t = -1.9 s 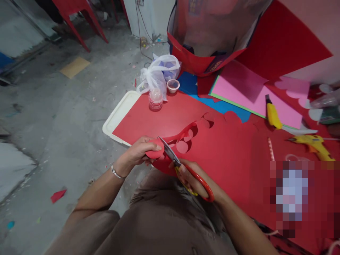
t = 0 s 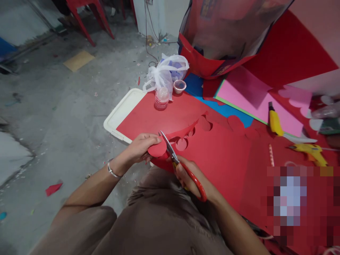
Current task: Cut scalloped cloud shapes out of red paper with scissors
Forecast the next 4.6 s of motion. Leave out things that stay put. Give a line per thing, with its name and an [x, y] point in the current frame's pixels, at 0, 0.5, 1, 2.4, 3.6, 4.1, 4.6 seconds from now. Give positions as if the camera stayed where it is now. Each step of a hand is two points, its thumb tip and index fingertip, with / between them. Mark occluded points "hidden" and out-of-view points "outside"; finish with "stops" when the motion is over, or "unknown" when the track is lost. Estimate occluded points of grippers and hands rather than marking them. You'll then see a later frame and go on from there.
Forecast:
round red paper piece: [158, 147] [156, 141] [156, 142] [154, 141] stops
right hand: [176, 165]/[168, 167] [171, 164]/[163, 162] [171, 163]/[163, 160] [171, 160]/[162, 160] stops

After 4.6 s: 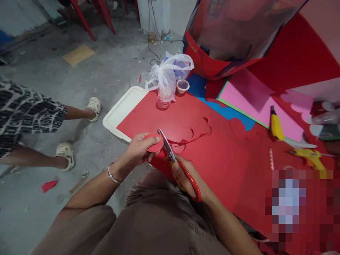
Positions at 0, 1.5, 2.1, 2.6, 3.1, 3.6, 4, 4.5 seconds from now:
scissors with red and yellow handles: [175, 160] [198, 156] [229, 250] outside outside outside outside outside
round red paper piece: [155, 142] [172, 151] [188, 233] outside outside outside outside outside
left hand: [163, 139]/[154, 147] [181, 152]/[172, 158] [199, 246]/[174, 216] outside outside/[172, 251] outside outside outside
right hand: [172, 163]/[163, 164] [179, 162]/[184, 147] outside/[201, 209] outside/[176, 251] outside outside/[174, 253] outside outside/[175, 251]

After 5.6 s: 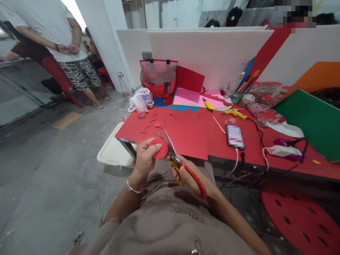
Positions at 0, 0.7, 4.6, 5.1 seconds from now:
scissors with red and yellow handles: [176, 160] [177, 161] [183, 95] [191, 82]
round red paper piece: [159, 148] [159, 149] [171, 101] [179, 86]
left hand: [162, 144]/[159, 151] [163, 145]/[159, 153] [173, 96]/[170, 96] [181, 81]/[177, 87]
right hand: [178, 168]/[164, 163] [176, 166]/[164, 162] [174, 97]/[178, 94] [182, 82]/[186, 79]

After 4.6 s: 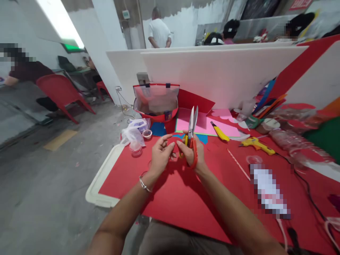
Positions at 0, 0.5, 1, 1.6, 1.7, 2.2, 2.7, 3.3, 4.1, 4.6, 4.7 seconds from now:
scissors with red and yellow handles: [191, 137] [200, 119] [201, 118] [202, 118] [199, 118] [196, 127] [196, 129] [195, 130] [195, 130] [195, 130] [196, 124]
round red paper piece: [173, 145] [184, 124] [184, 126] [185, 123] [183, 124] [178, 125] stops
left hand: [177, 142]/[172, 137] [186, 119]/[181, 122] [188, 121]/[185, 119] [187, 119]/[182, 123] [185, 119]/[180, 123] [179, 120]/[176, 124] [179, 121]/[175, 125] [179, 122]/[173, 126] [179, 122]/[172, 126] [179, 121]/[175, 125] [180, 120]/[177, 124]
right hand: [177, 141]/[182, 133] [187, 120]/[192, 113] [187, 123]/[191, 116] [190, 121]/[190, 115] [193, 120]/[189, 119] [204, 127]/[200, 143] [203, 131]/[196, 143] [199, 135]/[186, 137] [197, 133]/[190, 140] [195, 133]/[187, 136] [190, 128]/[187, 128]

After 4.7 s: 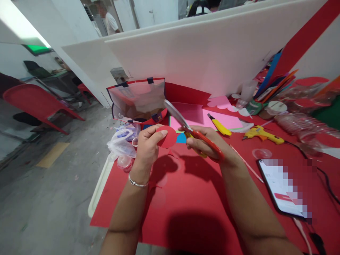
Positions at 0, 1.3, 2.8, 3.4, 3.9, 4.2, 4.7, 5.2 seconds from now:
scissors with red and yellow handles: [190, 130] [200, 118] [200, 121] [204, 119] [192, 128] [195, 138] [195, 141] [195, 142]
round red paper piece: [167, 137] [179, 130] [179, 132] [180, 129] [170, 134] [169, 137] stops
left hand: [168, 130]/[165, 135] [183, 132]/[175, 120] [182, 132]/[175, 121] [181, 128]/[174, 123] [169, 127]/[164, 133] [168, 130]/[163, 137] stops
right hand: [182, 141]/[180, 136] [181, 127]/[189, 117] [182, 128]/[187, 116] [184, 126]/[191, 116] [188, 135]/[182, 133] [205, 141]/[202, 155] [205, 146]/[198, 155] [204, 149]/[200, 156]

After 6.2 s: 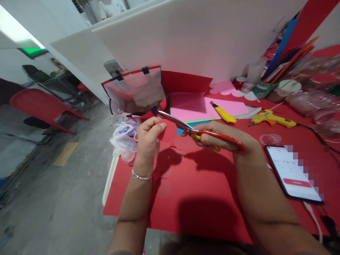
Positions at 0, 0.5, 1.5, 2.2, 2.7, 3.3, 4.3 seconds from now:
round red paper piece: [167, 130] [167, 129] [165, 126] [163, 126] [163, 127] [163, 127] [160, 126]
left hand: [168, 124]/[159, 131] [167, 123]/[161, 130] [167, 119]/[161, 128] [165, 119]/[160, 129] [165, 118]/[159, 129] [164, 118]/[159, 129] [161, 119]/[157, 129]
right hand: [198, 138]/[182, 138] [199, 137]/[184, 139] [194, 138]/[193, 142] [199, 135]/[183, 138] [194, 138]/[192, 142] [192, 136]/[187, 140] [190, 137]/[189, 141]

